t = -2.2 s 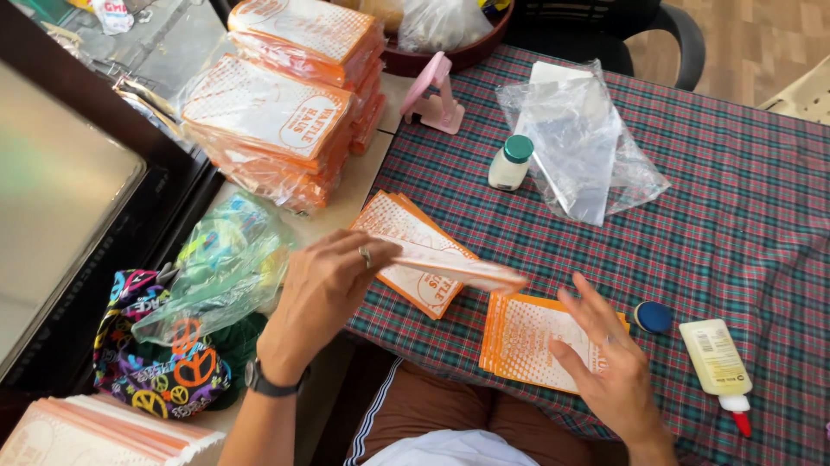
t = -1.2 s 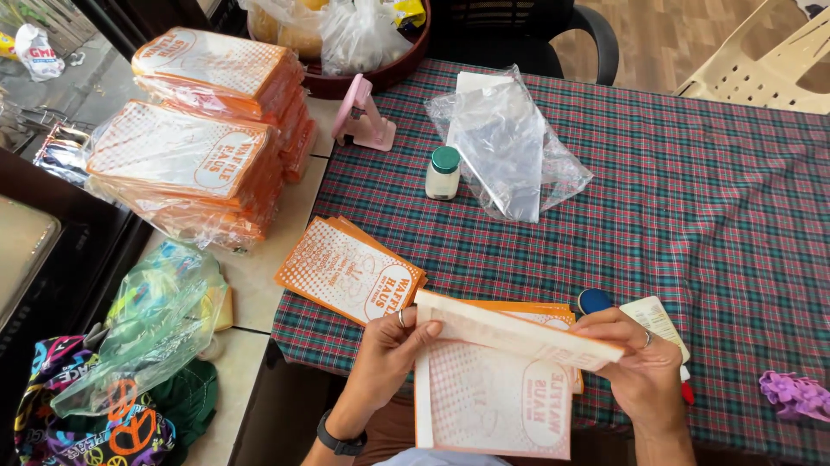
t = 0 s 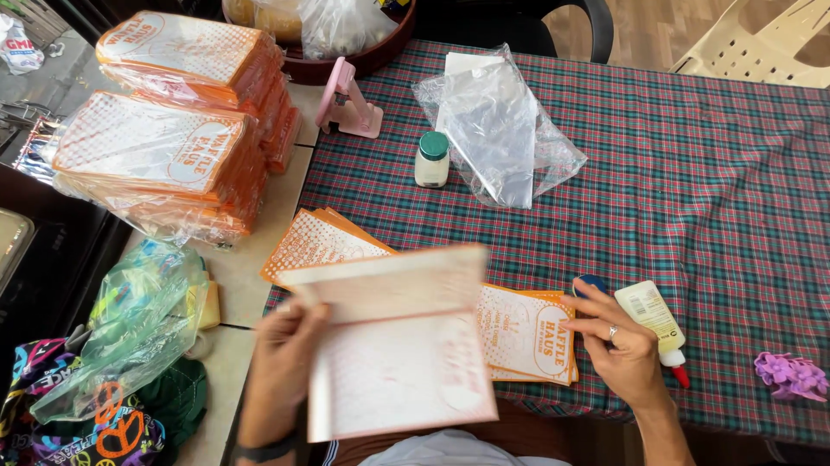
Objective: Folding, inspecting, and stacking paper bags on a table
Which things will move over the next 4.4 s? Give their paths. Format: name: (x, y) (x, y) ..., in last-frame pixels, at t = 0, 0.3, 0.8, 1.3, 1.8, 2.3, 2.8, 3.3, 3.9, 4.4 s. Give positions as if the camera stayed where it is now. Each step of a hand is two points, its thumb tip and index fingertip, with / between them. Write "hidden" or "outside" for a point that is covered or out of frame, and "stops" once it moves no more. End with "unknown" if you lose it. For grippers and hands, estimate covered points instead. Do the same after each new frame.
bunch of orange and white paper bags: (396, 339) (489, 361) (408, 341) (321, 322) (481, 360) (350, 341) (473, 362) (349, 346) (510, 348) (493, 341)
left hand: (327, 311)/(332, 318) (423, 316)/(423, 331) (335, 311)/(341, 315) (254, 309)/(261, 305) (414, 316)/(406, 335) (281, 306)/(288, 309) (403, 320)/(408, 332) (280, 311)/(288, 320) (443, 298)/(467, 290) (485, 334)/(481, 287)
right hand: (582, 325)/(563, 326) (562, 336)/(573, 319) (577, 334)/(579, 291) (584, 325)/(575, 322) (549, 339)/(561, 317) (589, 325)/(584, 321) (547, 345)/(559, 322) (604, 323)/(593, 314) (589, 328)/(584, 317) (531, 337)/(525, 298)

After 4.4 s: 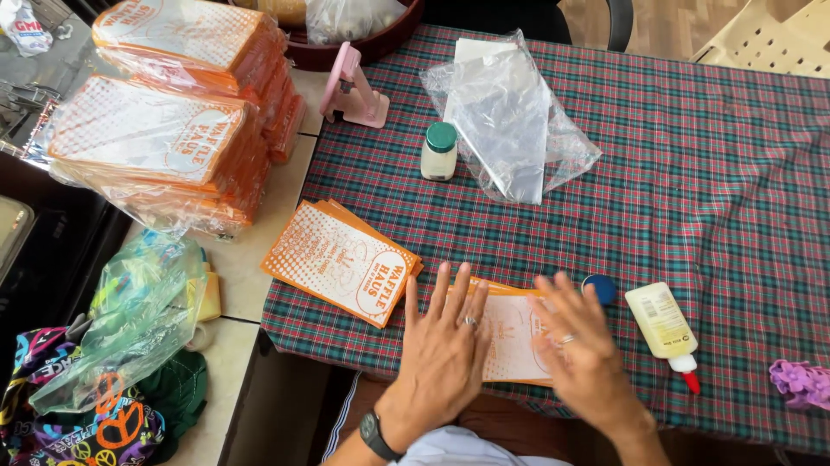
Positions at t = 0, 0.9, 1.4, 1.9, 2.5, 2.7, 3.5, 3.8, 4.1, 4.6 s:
bunch of orange and white paper bags: (340, 261) (340, 261) (362, 286) (497, 305) (498, 356) (489, 342) (360, 327) (489, 363) (437, 359) (395, 356)
left hand: (487, 332)/(484, 284) (389, 304)/(408, 271) (274, 294)/(290, 280) (368, 311)/(355, 267) (417, 321)/(427, 309) (419, 316)/(430, 312) (283, 308)/(271, 328) (418, 319)/(425, 322) (397, 317)/(396, 329) (321, 317)/(326, 313)
right hand: (535, 337)/(530, 296) (501, 363)/(520, 289) (504, 351)/(499, 289) (562, 321)/(569, 300) (616, 324)/(579, 305) (555, 338)/(566, 316) (578, 332)/(557, 335) (550, 348)/(562, 330) (583, 333)/(600, 306) (571, 338)/(553, 330)

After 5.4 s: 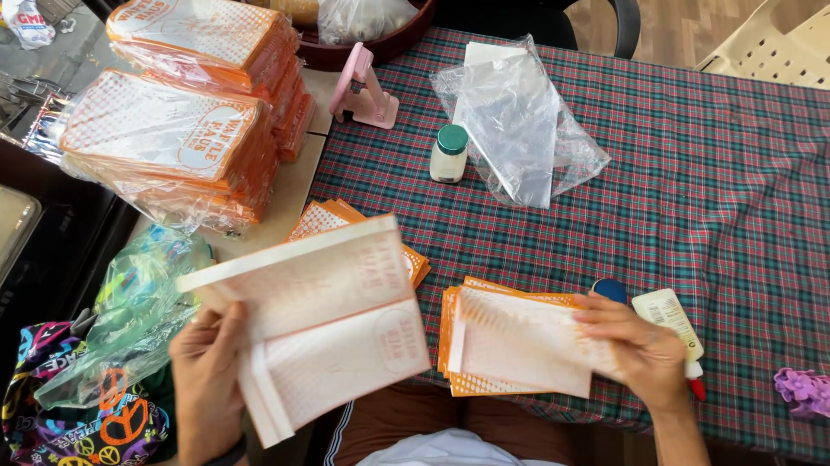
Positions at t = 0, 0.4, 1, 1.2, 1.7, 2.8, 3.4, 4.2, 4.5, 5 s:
bunch of orange and white paper bags: (324, 326) (469, 370) (329, 319) (322, 323) (460, 360) (416, 316) (535, 332) (500, 325) stops
orange and white paper bag: hidden hidden (546, 306) (523, 337) hidden hidden hidden hidden hidden hidden
orange and white paper bag: hidden hidden hidden hidden (494, 362) (548, 336) hidden hidden hidden hidden
left hand: (241, 307)/(250, 301) (389, 317)/(393, 323) (248, 306)/(249, 324) (246, 315)/(249, 301) (404, 312)/(393, 337) (336, 290)/(339, 280) (466, 310)/(495, 306) (492, 340)/(482, 282) (497, 342)/(478, 278) (337, 310)/(357, 251)
right hand: (596, 339)/(585, 334) (572, 359)/(576, 313) (617, 335)/(632, 308) (581, 337)/(564, 333) (553, 347)/(562, 332) (591, 336)/(574, 336) (598, 323)/(589, 312) (500, 354)/(514, 293) (495, 356)/(515, 291) (516, 370)/(541, 284)

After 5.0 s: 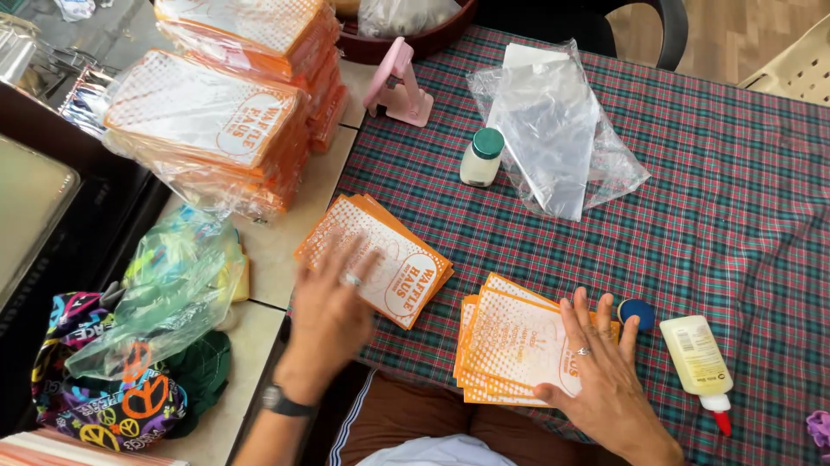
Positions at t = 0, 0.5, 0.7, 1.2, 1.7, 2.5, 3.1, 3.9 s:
bunch of orange and white paper bags: (379, 259) (419, 296) (465, 322) (541, 393) (532, 373) (479, 372) (351, 313) (438, 372)
left hand: (358, 309)/(383, 253) (327, 305)/(344, 290) (388, 341)/(384, 284) (441, 340)/(464, 331) (449, 327)/(459, 322) (389, 324)/(393, 322) (272, 303)/(276, 296) (399, 327)/(400, 332)
right hand: (534, 387)/(567, 302) (522, 364)/(541, 279) (560, 345)/(565, 326) (636, 357)/(620, 338) (611, 357)/(629, 324) (609, 373)/(597, 344) (637, 374)/(627, 368) (629, 363)/(647, 346)

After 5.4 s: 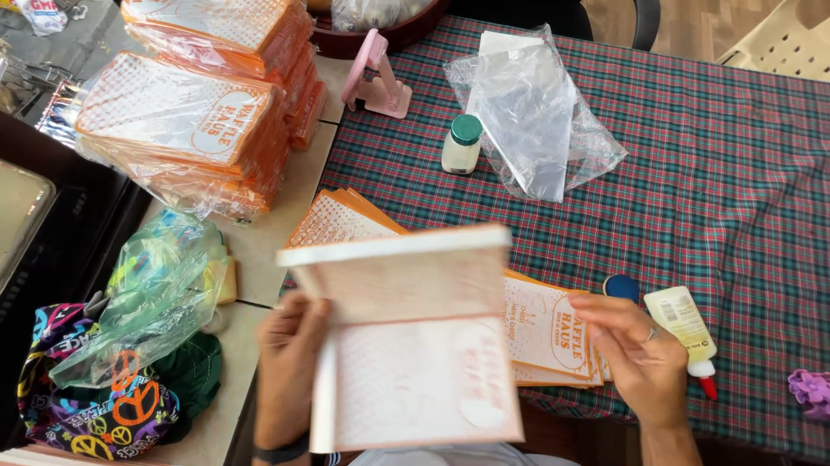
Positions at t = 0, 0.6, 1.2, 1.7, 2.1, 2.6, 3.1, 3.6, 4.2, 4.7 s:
bunch of orange and white paper bags: (409, 339) (409, 340) (498, 364) (339, 302) (472, 328) (527, 321) (519, 337) stops
orange and white paper bag: hidden hidden hidden (552, 317) (585, 336) hidden hidden hidden hidden hidden
left hand: (325, 307)/(328, 304) (350, 304)/(357, 305) (408, 320)/(414, 322) (265, 294)/(270, 296) (378, 273)/(386, 279) (459, 281)/(494, 283) (506, 329)/(503, 271) (505, 340)/(497, 279) (504, 335)/(505, 284) (513, 347)/(490, 275)
right hand: (593, 327)/(578, 314) (630, 321)/(646, 310) (591, 346)/(595, 315) (622, 327)/(627, 320) (616, 326)/(603, 302) (616, 315)/(600, 311) (534, 341)/(547, 285) (516, 351)/(541, 287) (508, 361)/(514, 360) (503, 352)/(520, 293)

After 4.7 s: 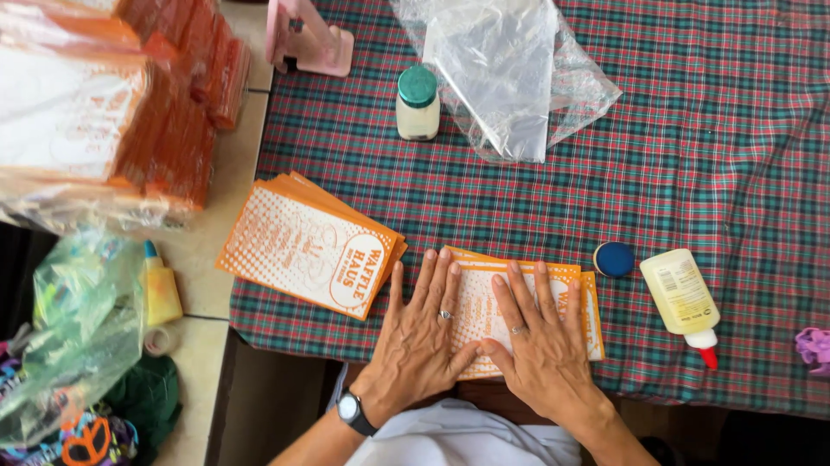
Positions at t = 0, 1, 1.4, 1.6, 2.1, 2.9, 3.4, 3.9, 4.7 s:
bunch of orange and white paper bags: (309, 249) (310, 254) (444, 316) (507, 256) (516, 295) (513, 345) (382, 347) (408, 353) (290, 328)
left hand: (490, 344)/(458, 266) (240, 295)/(254, 274) (294, 361)/(266, 293) (343, 364)/(343, 292) (402, 366)/(431, 321) (412, 326)/(413, 347) (323, 314)/(329, 320) (321, 323)/(324, 310) (198, 331)/(199, 314)
right hand: (482, 342)/(496, 279) (524, 373)/(554, 277) (523, 332)/(528, 299) (567, 291)/(565, 273) (575, 302)/(575, 283) (587, 334)/(600, 290) (629, 309)/(651, 289) (586, 317)/(567, 314) (585, 317)/(570, 315)

